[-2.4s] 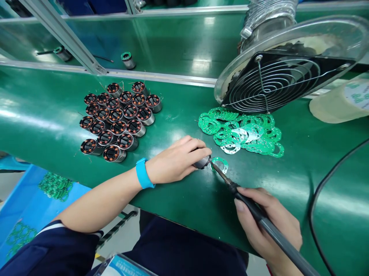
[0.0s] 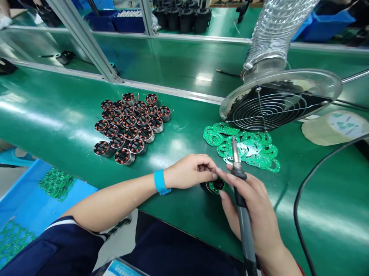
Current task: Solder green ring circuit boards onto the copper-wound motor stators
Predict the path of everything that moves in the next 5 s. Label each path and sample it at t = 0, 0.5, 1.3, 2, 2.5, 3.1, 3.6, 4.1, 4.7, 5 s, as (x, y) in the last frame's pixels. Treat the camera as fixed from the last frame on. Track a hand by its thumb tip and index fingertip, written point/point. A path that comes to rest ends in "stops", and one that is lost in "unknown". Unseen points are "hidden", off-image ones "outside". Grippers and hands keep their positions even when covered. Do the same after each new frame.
soldering iron: (242, 207) (273, 211) (257, 219) (231, 201) (242, 205) (260, 211) (234, 194) (232, 197) (231, 204) (248, 204)
left hand: (219, 177)/(215, 178) (202, 175)/(204, 178) (200, 172)/(200, 175) (202, 175)/(202, 176) (205, 175)/(203, 176) (204, 176)/(203, 176) (201, 175)/(202, 172) (213, 171)/(209, 170) (210, 173)/(207, 171) (203, 173)/(204, 173)
right hand: (221, 192)/(221, 173) (263, 212)/(263, 194) (257, 223)/(243, 207) (213, 186)/(207, 169) unknown

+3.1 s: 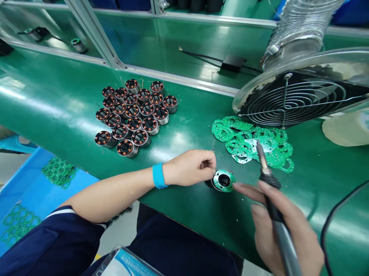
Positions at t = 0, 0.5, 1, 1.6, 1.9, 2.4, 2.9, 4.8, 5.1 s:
soldering iron: (277, 215) (245, 194) (245, 198) (244, 205) (265, 207) (274, 227) (275, 216) (264, 226) (278, 216)
left hand: (211, 172)/(211, 173) (208, 172)/(210, 168) (222, 168)/(218, 167) (219, 170)/(216, 167) (211, 169)/(212, 170) (209, 169)/(210, 172) (206, 169)/(210, 170) (207, 167)/(208, 168) (208, 167)/(208, 168)
right hand: (245, 205)/(248, 181) (220, 184)/(223, 164) (218, 184)/(223, 160) (222, 184)/(221, 164) (238, 193)/(250, 170) (280, 232)/(268, 212) (276, 212)/(264, 199) (255, 223)/(245, 208) (254, 207)/(258, 186)

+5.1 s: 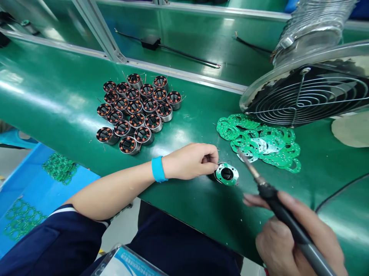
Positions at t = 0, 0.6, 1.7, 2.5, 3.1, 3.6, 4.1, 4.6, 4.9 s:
soldering iron: (288, 219) (258, 191) (285, 207) (339, 234) (294, 235) (294, 208) (264, 200) (291, 218) (314, 246)
copper-wound motor stator: (224, 175) (230, 174) (240, 184) (242, 194) (233, 195) (236, 176) (231, 185) (234, 191) (237, 214)
green ring circuit board: (227, 173) (234, 175) (244, 184) (247, 194) (236, 195) (242, 193) (234, 184) (234, 188) (235, 202)
left hand: (212, 166)/(213, 167) (235, 178)/(229, 176) (242, 187)/(251, 172) (255, 203)/(247, 185) (238, 205)/(253, 186) (230, 185)/(247, 155) (230, 184)/(245, 183) (240, 195)/(235, 196) (236, 205)/(236, 210)
right hand: (262, 208)/(267, 188) (223, 179)/(241, 159) (243, 191)/(283, 171) (266, 196)/(312, 179) (258, 205)/(257, 195) (254, 188)/(257, 168) (223, 192)/(254, 166) (236, 197)/(278, 180) (265, 203)/(269, 208)

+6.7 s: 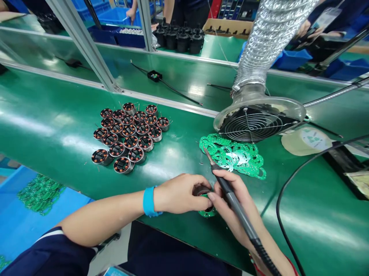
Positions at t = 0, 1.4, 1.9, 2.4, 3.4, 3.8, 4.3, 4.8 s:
soldering iron: (232, 199) hidden hidden (328, 202) (227, 186) (224, 189) (261, 224) (257, 223)
copper-wound motor stator: (204, 199) (209, 96) (176, 97) stops
green ring circuit board: (206, 211) (211, 93) (176, 93) stops
copper-wound motor stator: (163, 124) (163, 124) (163, 124) (199, 167) (197, 171) (200, 170) (202, 178) (201, 177)
left hand: (210, 205)/(213, 199) (208, 95)/(202, 98) (170, 107)/(166, 112) (186, 164)/(192, 165) (197, 180)/(207, 166) (198, 181)/(204, 166) (198, 187)/(205, 176) (198, 184)/(204, 176)

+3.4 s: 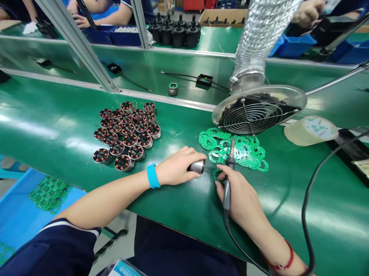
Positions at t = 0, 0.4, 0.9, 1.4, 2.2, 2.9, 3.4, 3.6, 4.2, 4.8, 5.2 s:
soldering iron: (228, 180) (225, 182) (263, 216) (259, 215) (230, 208) (253, 193) (228, 195) (227, 196) (222, 198) hidden hidden
copper-wound motor stator: (197, 166) (199, 165) (201, 173) (201, 172) (201, 172) (207, 181) (202, 181) (202, 180) (204, 183) (201, 180) (201, 179)
green ring circuit board: (218, 175) (215, 178) (216, 176) (216, 176) (215, 176) (217, 178) (209, 181) (207, 180) (207, 182) (206, 179) (206, 179)
left hand: (198, 175)/(207, 161) (199, 176)/(204, 161) (199, 182)/(206, 171) (199, 179)/(205, 171) (200, 179)/(205, 172) (205, 193)/(211, 177) (198, 171)/(199, 176) (201, 170)/(201, 176) (205, 176)/(204, 176) (195, 172)/(197, 173) (196, 171)/(196, 172)
right hand: (220, 181)/(215, 167) (214, 180)/(214, 166) (247, 206)/(246, 202) (244, 204)/(242, 200) (219, 194)/(213, 180) (226, 178)/(233, 166) (209, 186)/(210, 169) (209, 184)/(207, 168) (209, 185)/(204, 169) unknown

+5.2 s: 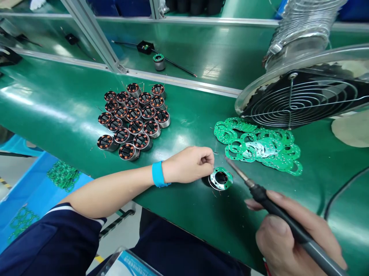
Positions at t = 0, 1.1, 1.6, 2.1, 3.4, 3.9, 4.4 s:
soldering iron: hidden (251, 212) (281, 220) (284, 209) (251, 212) hidden hidden
left hand: (208, 168)/(209, 169) (217, 169)/(217, 172) (209, 166)/(210, 168) (210, 167)/(211, 168) (216, 174)/(219, 177) (210, 170)/(212, 174) (212, 170)/(213, 172)

